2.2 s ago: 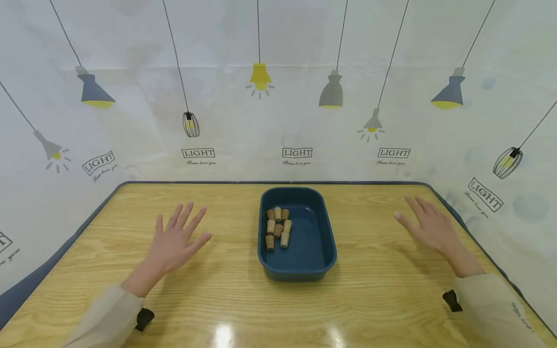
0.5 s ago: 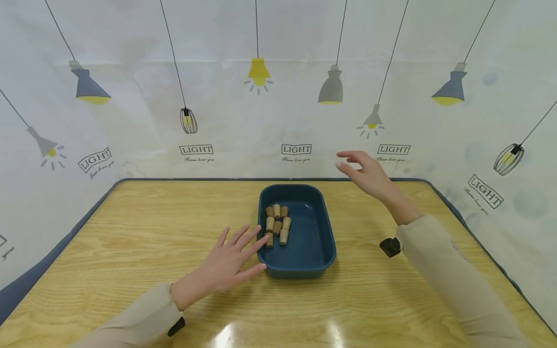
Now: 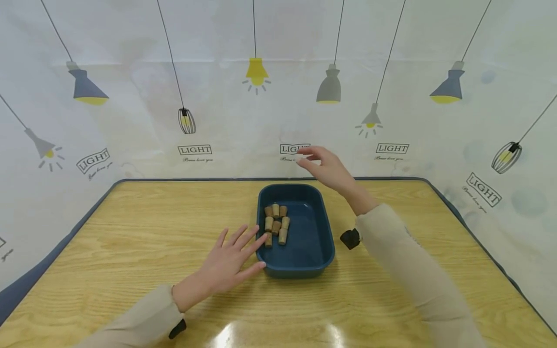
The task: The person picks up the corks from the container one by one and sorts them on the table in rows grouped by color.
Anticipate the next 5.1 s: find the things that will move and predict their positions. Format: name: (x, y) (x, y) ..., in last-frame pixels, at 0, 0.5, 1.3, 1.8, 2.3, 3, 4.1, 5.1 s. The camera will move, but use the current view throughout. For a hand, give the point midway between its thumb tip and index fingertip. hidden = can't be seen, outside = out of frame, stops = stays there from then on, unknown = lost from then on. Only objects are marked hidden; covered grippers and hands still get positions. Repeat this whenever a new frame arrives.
dark brown cork: (283, 211) (283, 211) (283, 211) (283, 210) (283, 210) (283, 205) (306, 188) (336, 203)
right hand: (296, 158) (277, 176) (282, 203) (282, 208) (281, 209) (282, 205) (303, 188) (332, 201)

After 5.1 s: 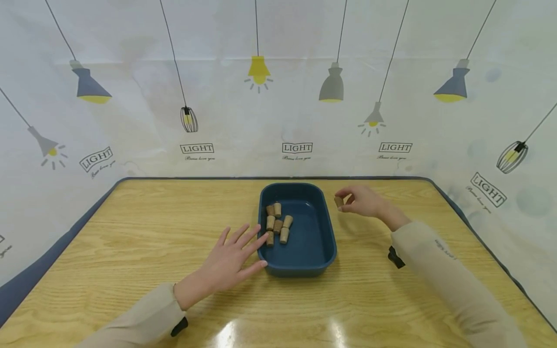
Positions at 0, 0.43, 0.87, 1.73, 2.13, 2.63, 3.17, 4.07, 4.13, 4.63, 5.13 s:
right hand: (335, 200) (337, 206) (339, 208) (339, 205) (329, 187) (291, 184) (275, 204) (277, 220) (277, 221) (277, 224) (277, 217)

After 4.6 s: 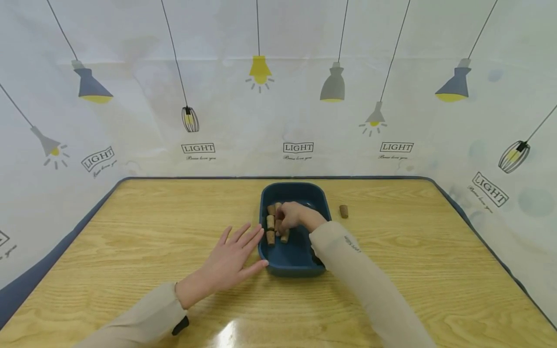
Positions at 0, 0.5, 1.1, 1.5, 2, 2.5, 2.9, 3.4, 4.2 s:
dark brown cork: (278, 225) (279, 219) (280, 204) (293, 198) (319, 196) (349, 198) (364, 203) (366, 210) (360, 211)
right hand: (278, 224) (278, 217) (280, 203) (291, 198) (315, 196) (345, 197) (359, 202) (361, 209) (356, 208)

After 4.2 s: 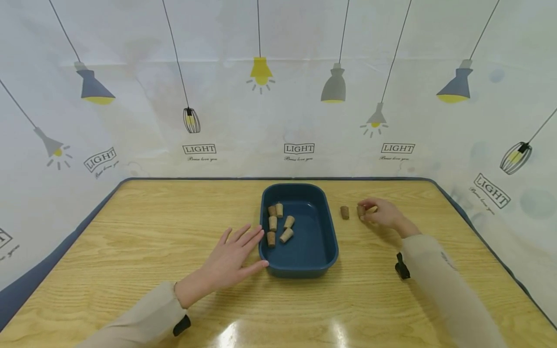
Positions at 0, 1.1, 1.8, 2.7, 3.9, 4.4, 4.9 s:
right hand: (357, 209) (356, 204) (334, 183) (283, 188) (272, 202) (273, 207) (275, 209)

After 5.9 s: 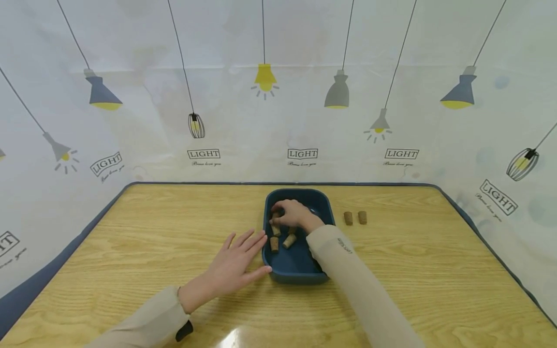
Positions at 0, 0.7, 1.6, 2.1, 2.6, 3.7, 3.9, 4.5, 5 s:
dark brown cork: (275, 216) (276, 215) (280, 204) (296, 201) (316, 204) (371, 220) (377, 222) (384, 222) (380, 218)
right hand: (272, 214) (274, 214) (278, 204) (294, 201) (313, 203) (364, 217) (371, 219) (378, 217) (375, 213)

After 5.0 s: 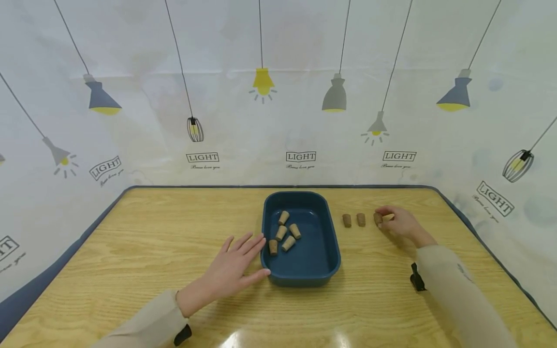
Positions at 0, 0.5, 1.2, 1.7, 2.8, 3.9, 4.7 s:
right hand: (373, 215) (372, 215) (372, 214) (363, 201) (302, 197) (271, 223) (274, 239)

